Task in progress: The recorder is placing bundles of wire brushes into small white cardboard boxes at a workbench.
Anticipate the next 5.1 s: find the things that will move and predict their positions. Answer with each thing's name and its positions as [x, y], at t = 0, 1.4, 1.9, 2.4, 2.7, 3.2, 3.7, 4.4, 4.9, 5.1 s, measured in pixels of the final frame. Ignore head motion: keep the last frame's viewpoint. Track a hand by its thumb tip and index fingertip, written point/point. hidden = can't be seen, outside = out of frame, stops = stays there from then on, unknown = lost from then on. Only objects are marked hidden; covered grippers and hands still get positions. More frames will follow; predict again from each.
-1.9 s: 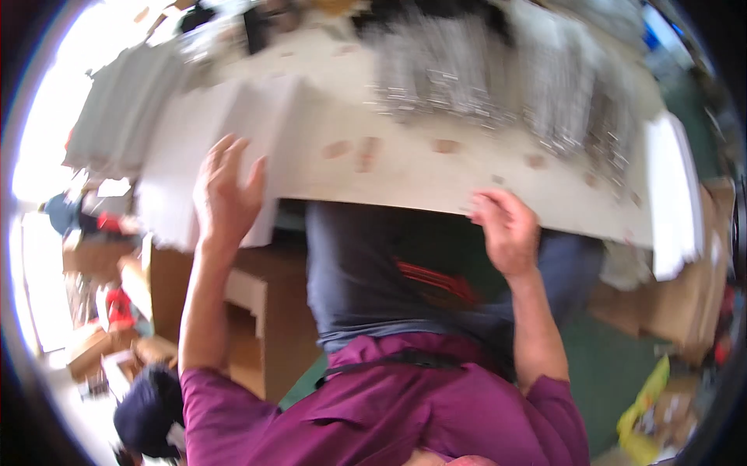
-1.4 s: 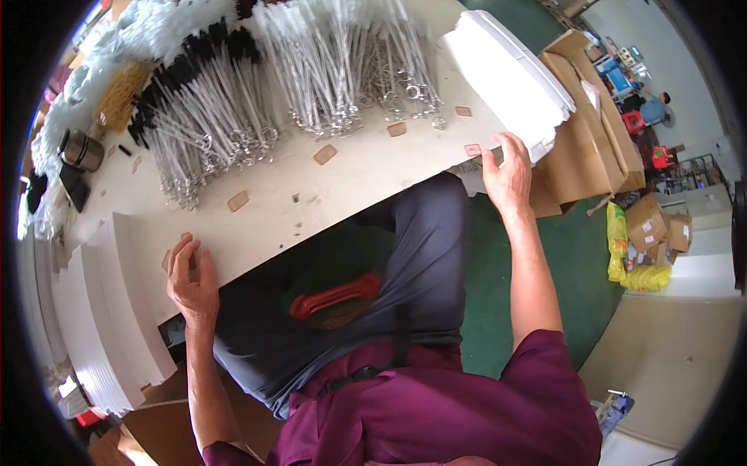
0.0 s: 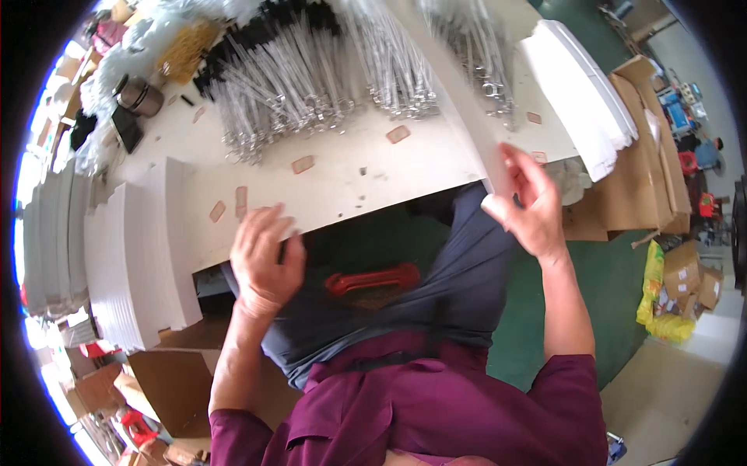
long white cardboard box: [453, 91] [289, 235] [289, 242] [289, 239] [289, 240] [301, 242] [303, 238] [307, 236] [319, 226] [319, 220]
left hand: [288, 234]/[284, 220] [336, 234]/[336, 189] [341, 242]/[340, 197] [342, 245]/[344, 199] [342, 248]/[345, 203] [349, 248]/[348, 203] [349, 247]/[345, 199] [335, 252]/[326, 204] [326, 252]/[313, 203] [326, 247]/[313, 198]
right hand: [496, 193]/[507, 145] [389, 231]/[396, 196] [389, 227]/[385, 208] [394, 221]/[388, 219] [398, 216]/[384, 220] [391, 230]/[390, 182] [378, 238]/[364, 190] [371, 244]/[362, 191] [383, 231]/[374, 183] [385, 225]/[375, 180]

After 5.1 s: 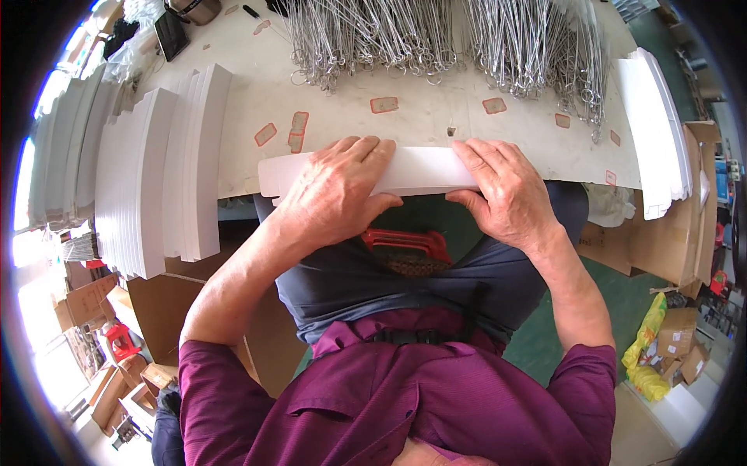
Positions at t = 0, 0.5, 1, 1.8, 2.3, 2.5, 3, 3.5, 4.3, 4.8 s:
long white cardboard box: [388, 170] [393, 151] [395, 139] [399, 149] [400, 171] [399, 206] [371, 222] [370, 231] [356, 267] [353, 284]
left hand: [387, 202]/[388, 145] [369, 177]/[365, 130] [370, 159]/[362, 118] [333, 184]/[320, 124] [323, 204]/[313, 156] [358, 239]/[354, 193] [398, 240]/[378, 203] [398, 245]/[379, 205] [404, 250]/[401, 194] [406, 255]/[399, 217]
right hand: [456, 196]/[461, 146] [465, 173]/[465, 130] [464, 158]/[458, 119] [483, 173]/[491, 117] [494, 179]/[499, 132] [493, 189]/[480, 152] [455, 208]/[462, 166] [442, 220]/[461, 186] [411, 239]/[409, 236] [408, 242]/[407, 231]

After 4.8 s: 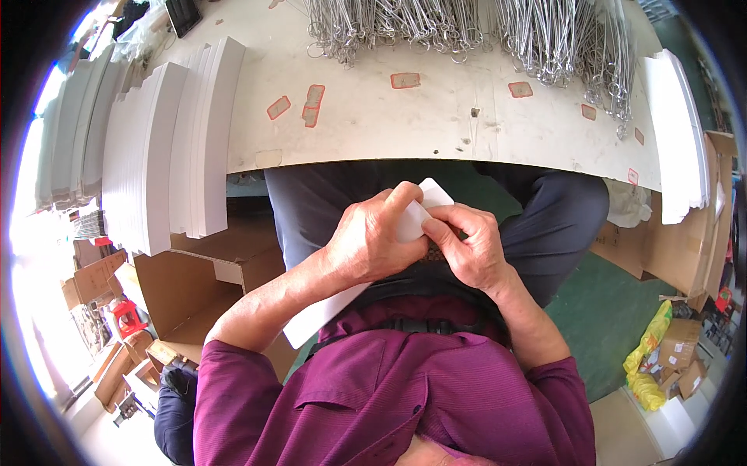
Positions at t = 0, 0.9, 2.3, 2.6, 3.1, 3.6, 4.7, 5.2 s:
long white cardboard box: [364, 266] [368, 268] [354, 248] [357, 248] [365, 246] [358, 235] [323, 144] [338, 128]
left hand: [421, 239]/[416, 199] [425, 235]/[405, 172] [414, 237]/[419, 191] [414, 238]/[419, 187] [418, 231]/[416, 182] [422, 224]/[416, 167] [352, 159]/[346, 107] [314, 59]/[308, 55]
right hand: [424, 226]/[424, 214] [426, 221]/[425, 196] [440, 202]/[441, 211] [436, 207]/[437, 210] [419, 223]/[429, 183] [430, 206]/[434, 171] [500, 149]/[507, 124] [463, 135]/[475, 108]

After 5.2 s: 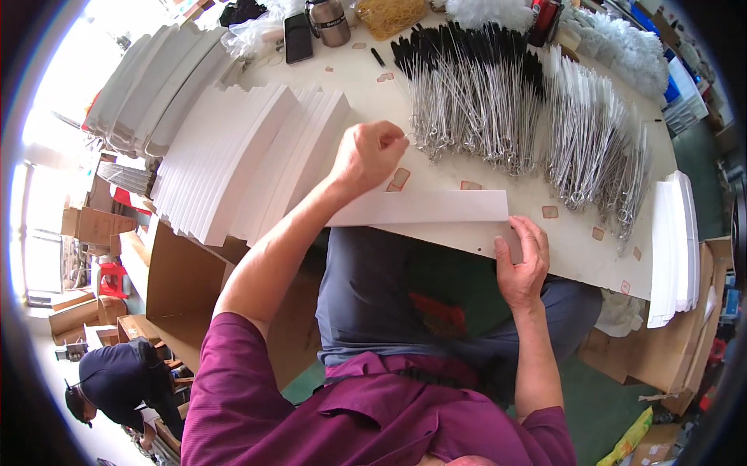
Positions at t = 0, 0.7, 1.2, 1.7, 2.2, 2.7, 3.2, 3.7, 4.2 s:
black-bristled wire brush set: hidden hidden [422, 74] [381, 37] [423, 51] [548, 233] [565, 242] [581, 247] [615, 269]
left hand: [406, 144]/[400, 137] [419, 121]/[414, 122] [412, 89]/[408, 91] [363, 43]/[360, 45] [344, 86]/[334, 92] [474, 256]/[466, 253] [473, 260]/[473, 260] [487, 310]/[481, 310] [510, 305]/[515, 299]
right hand: [501, 239]/[515, 219] [513, 237]/[523, 223] [441, 151]/[449, 118] [420, 136]/[441, 97] [471, 154]/[471, 151] [583, 221]/[545, 197] [605, 230]/[584, 208] [603, 234]/[584, 214] [632, 251]/[618, 239]

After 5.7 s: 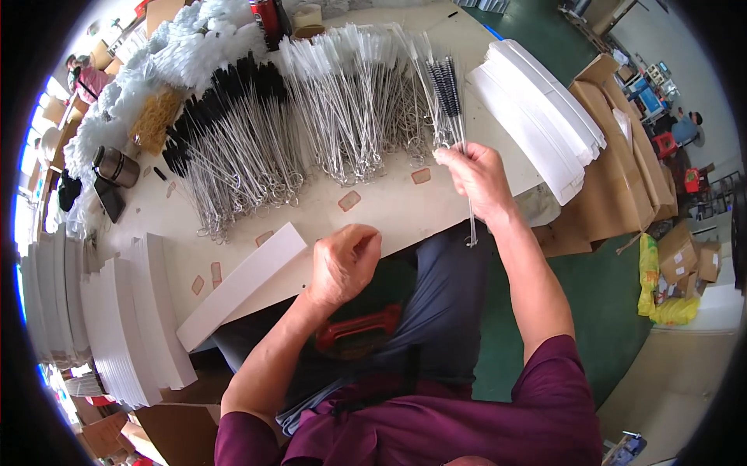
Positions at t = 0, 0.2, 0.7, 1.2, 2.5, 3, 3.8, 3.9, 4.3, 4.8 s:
black-bristled wire brush set: [460, 151] [438, 169] [409, 193] [435, 190] [427, 186] [341, 251] [332, 266] [332, 265] [335, 270] [352, 254]
white-bristled wire brush set: [430, 99] [424, 117] [422, 149] [424, 173] [268, 279] [319, 283] [320, 277] [320, 275] [338, 274] [356, 257]
left hand: [377, 239]/[374, 235] [383, 204]/[382, 204] [402, 196]/[401, 196] [365, 205]/[361, 208] [146, 107]/[186, 130] [229, 177]/[249, 189] [235, 208]/[241, 213] [237, 212]/[241, 216] [273, 260]/[274, 244] [270, 295]/[239, 257]
right hand: [441, 151]/[446, 162] [417, 171]/[423, 185] [397, 210]/[396, 213] [424, 176]/[414, 193] [417, 188]/[399, 208] [338, 256]/[321, 285] [336, 274]/[328, 299] [336, 271]/[327, 297] [336, 268]/[331, 297] [356, 247]/[347, 280]

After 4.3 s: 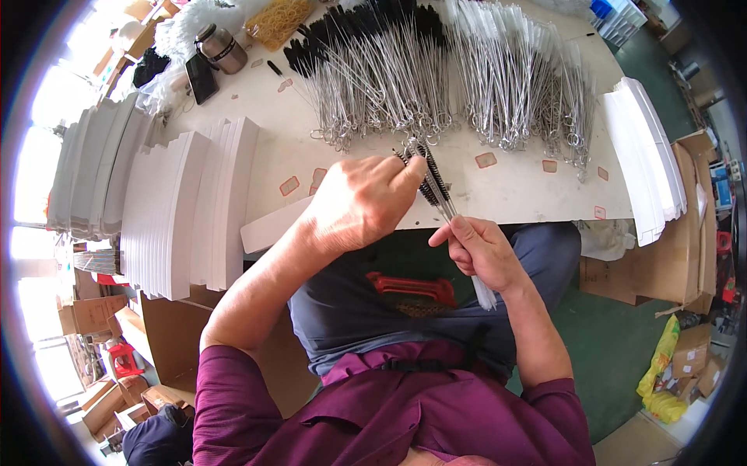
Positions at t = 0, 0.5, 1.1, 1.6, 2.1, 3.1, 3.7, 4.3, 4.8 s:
long white cardboard box: [333, 207] [339, 203] [331, 199] [261, 143] [264, 159] [264, 172] [301, 193] [326, 251] [344, 298]
black-bristled wire brush set: [452, 219] [476, 209] [489, 204] [452, 239] [427, 248] [419, 251] [406, 244] hidden hidden
white-bristled wire brush set: [453, 224] [478, 214] [491, 208] [455, 241] [432, 253] [424, 255] [417, 250] [458, 255] [490, 258]
left hand: [403, 184]/[416, 169] [366, 222]/[347, 173] [334, 220]/[323, 193] [243, 103]/[267, 94] [215, 116]/[245, 104] [220, 139]/[249, 126] [277, 165]/[307, 157] [387, 299]/[392, 251] [387, 302]/[389, 266]
right hand: [456, 216]/[434, 244] [484, 204]/[458, 233] [494, 202]/[468, 228] [461, 239]/[449, 271] [435, 258]/[431, 284] [422, 257]/[422, 284] [393, 253]/[388, 227] [416, 278]/[422, 258] [410, 284]/[423, 261]

